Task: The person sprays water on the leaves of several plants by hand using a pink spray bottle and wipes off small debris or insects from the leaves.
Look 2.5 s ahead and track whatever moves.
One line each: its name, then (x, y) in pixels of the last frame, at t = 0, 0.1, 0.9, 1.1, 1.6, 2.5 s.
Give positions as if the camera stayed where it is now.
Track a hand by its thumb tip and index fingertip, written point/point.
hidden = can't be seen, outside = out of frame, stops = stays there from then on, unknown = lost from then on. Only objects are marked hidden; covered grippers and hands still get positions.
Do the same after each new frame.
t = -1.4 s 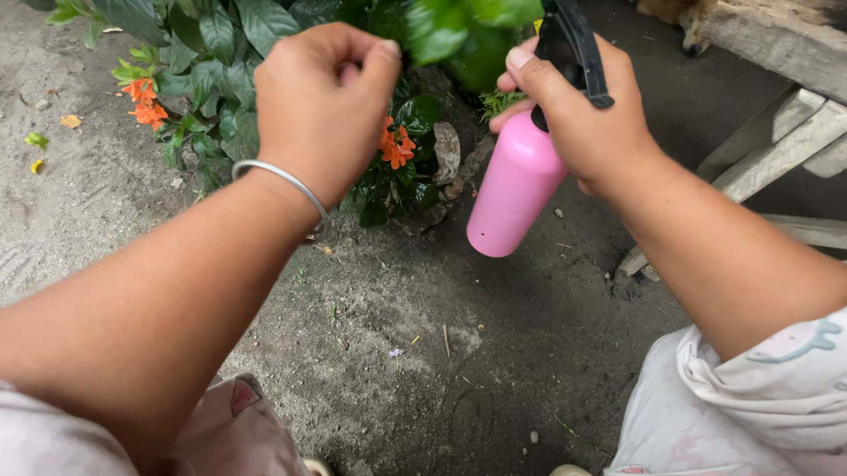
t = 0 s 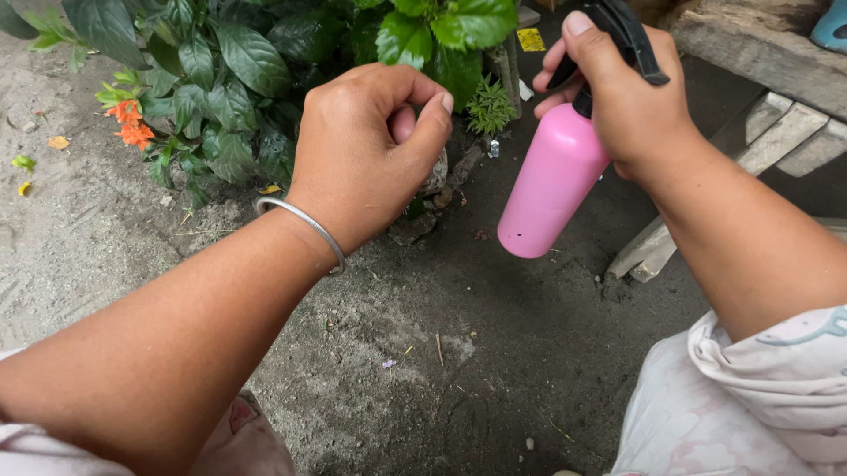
pink spray bottle: (561, 153) (564, 155) (548, 132) (518, 113) (479, 126) (444, 152)
left hand: (441, 104)/(433, 111) (443, 104)/(434, 111) (587, 180)/(505, 27) (568, 144)/(507, 22) outside outside/(473, 55)
right hand: (578, 23)/(558, 64) (571, 15)/(555, 67) outside/(541, 21) outside/(496, 16) (614, 47)/(578, 83) outside

